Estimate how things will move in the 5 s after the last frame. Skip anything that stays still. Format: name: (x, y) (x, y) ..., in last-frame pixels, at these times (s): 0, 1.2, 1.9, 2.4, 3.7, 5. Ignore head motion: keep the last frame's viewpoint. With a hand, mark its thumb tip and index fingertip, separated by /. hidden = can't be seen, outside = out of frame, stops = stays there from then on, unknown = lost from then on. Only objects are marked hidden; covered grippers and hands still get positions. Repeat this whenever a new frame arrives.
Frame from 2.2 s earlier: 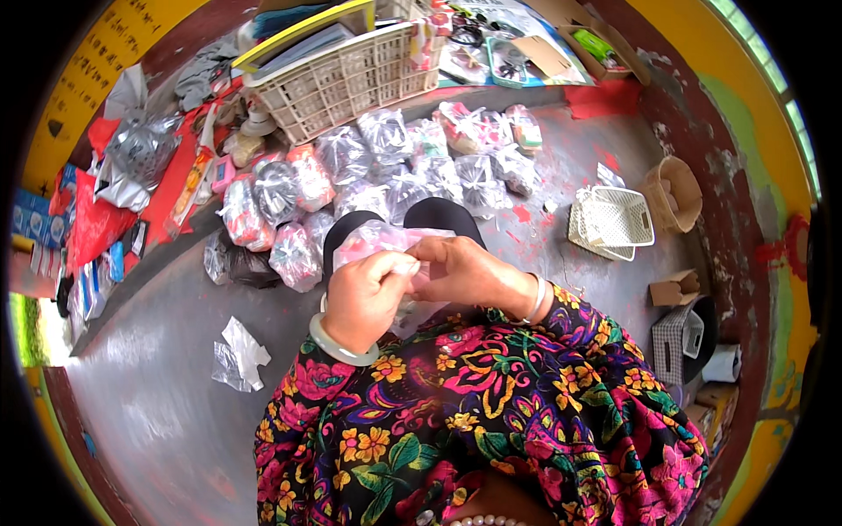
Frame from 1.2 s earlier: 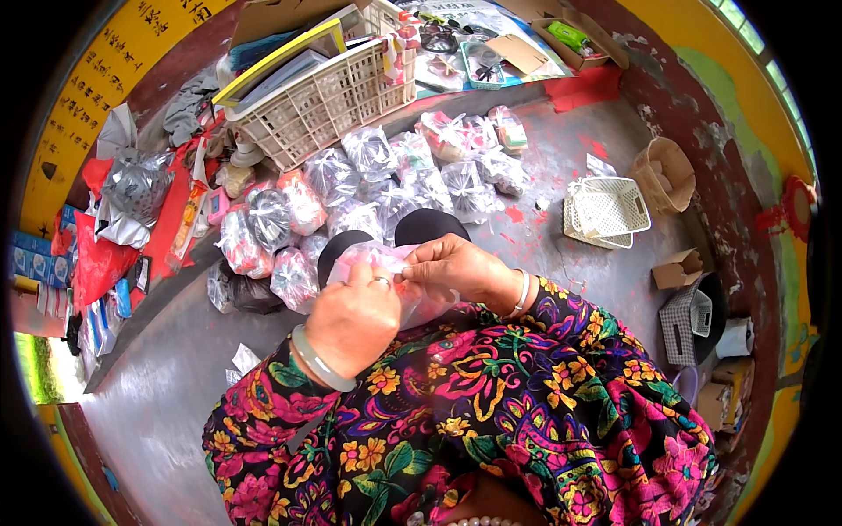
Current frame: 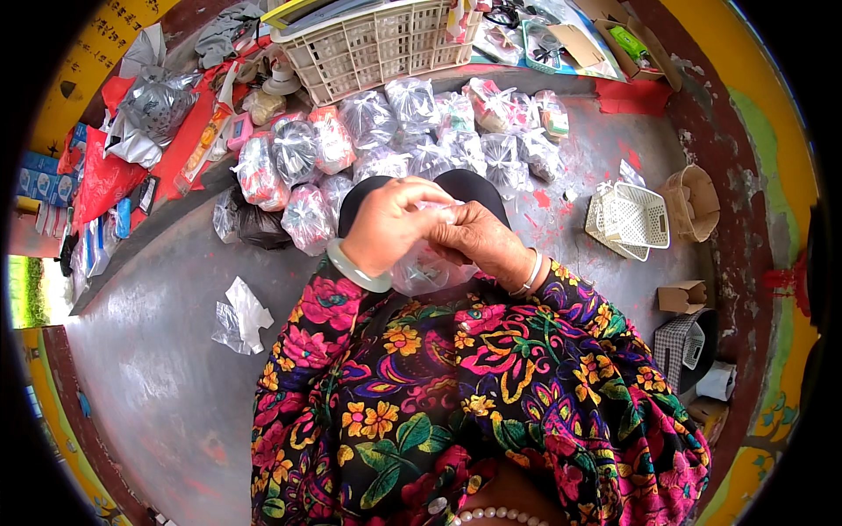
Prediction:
clear plastic bag of pink items: (428, 256) (418, 252) (428, 238) (425, 239) (440, 246) (424, 238)
left hand: (437, 213)/(442, 200) (416, 214)/(425, 225) (397, 201)/(394, 199) (397, 207)/(400, 207) (439, 245)/(428, 237) (389, 202)/(391, 203)
right hand: (429, 227)/(434, 245) (442, 240)/(436, 225) (461, 267)/(448, 254) (460, 232)/(462, 223) (449, 213)/(451, 222) (436, 231)/(424, 229)

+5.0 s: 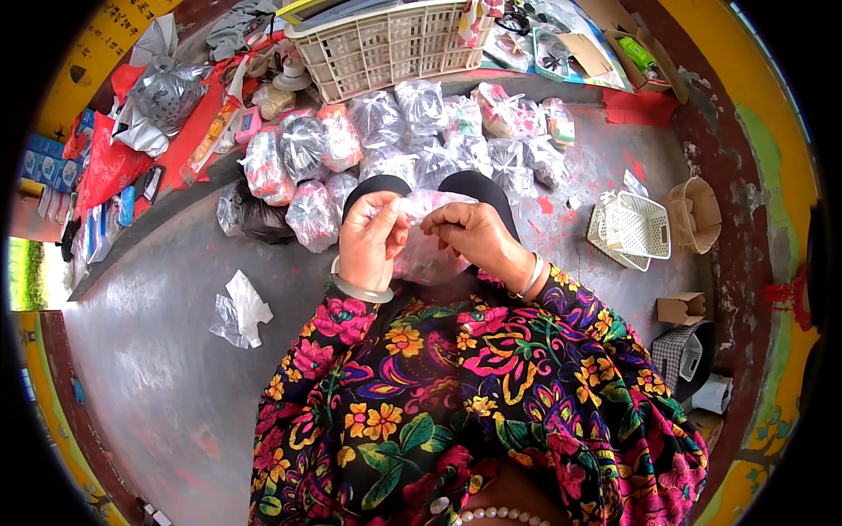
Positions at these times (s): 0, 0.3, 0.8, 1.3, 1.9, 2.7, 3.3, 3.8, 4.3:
left hand: (393, 204)/(395, 205) (432, 231)/(436, 225) (409, 228)/(425, 203) (424, 241)/(425, 237) (430, 237)/(435, 226) (431, 230)/(440, 218) (426, 219)/(428, 214) (400, 208)/(393, 194) (389, 238)/(382, 229)
right hand: (439, 235)/(427, 232) (431, 231)/(425, 225) (434, 234)/(431, 232) (456, 237)/(450, 241) (450, 234)/(450, 219) (448, 234)/(446, 228) (447, 232)/(454, 230) (480, 205)/(489, 192) (460, 236)/(462, 195)

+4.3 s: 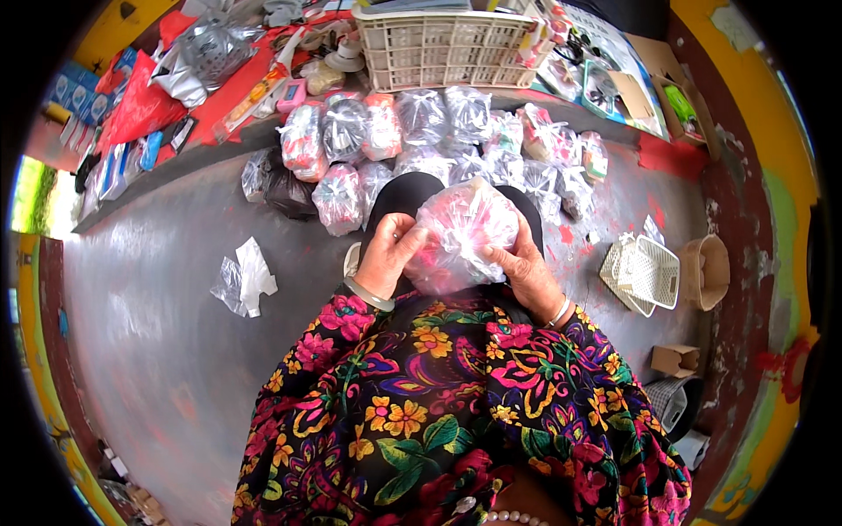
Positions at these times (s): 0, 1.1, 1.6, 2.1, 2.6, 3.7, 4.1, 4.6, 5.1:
clear plastic bag of pink items: (460, 237) (311, 199) (331, 184) (330, 181) (332, 183) (342, 179) (337, 184) (339, 182) (343, 187)
left hand: (421, 232)/(415, 222) (309, 214)/(316, 207) (328, 200)/(324, 194) (344, 199)/(317, 186) (356, 206)/(325, 179) (358, 218)/(341, 190) (349, 206)/(342, 188) (359, 191)/(343, 165) (358, 184)/(343, 164)
right hand: (494, 243)/(501, 205) (490, 195)/(478, 193) (480, 205)/(471, 207) (473, 209)/(464, 211) (474, 215)/(466, 216) (477, 229)/(470, 226) (476, 230)/(469, 227) stops

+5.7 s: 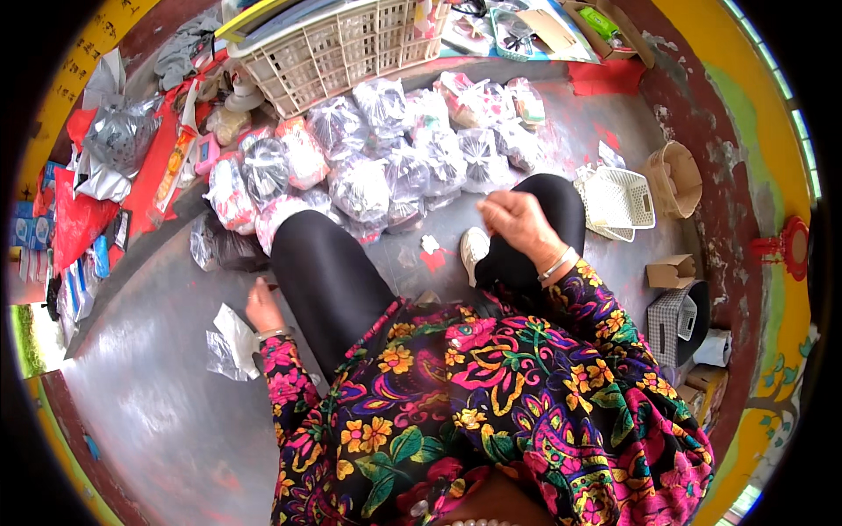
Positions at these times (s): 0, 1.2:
left hand: (261, 280)/(269, 279) (368, 265)/(369, 250)
right hand: (485, 207)/(488, 222) (557, 202)/(558, 199)

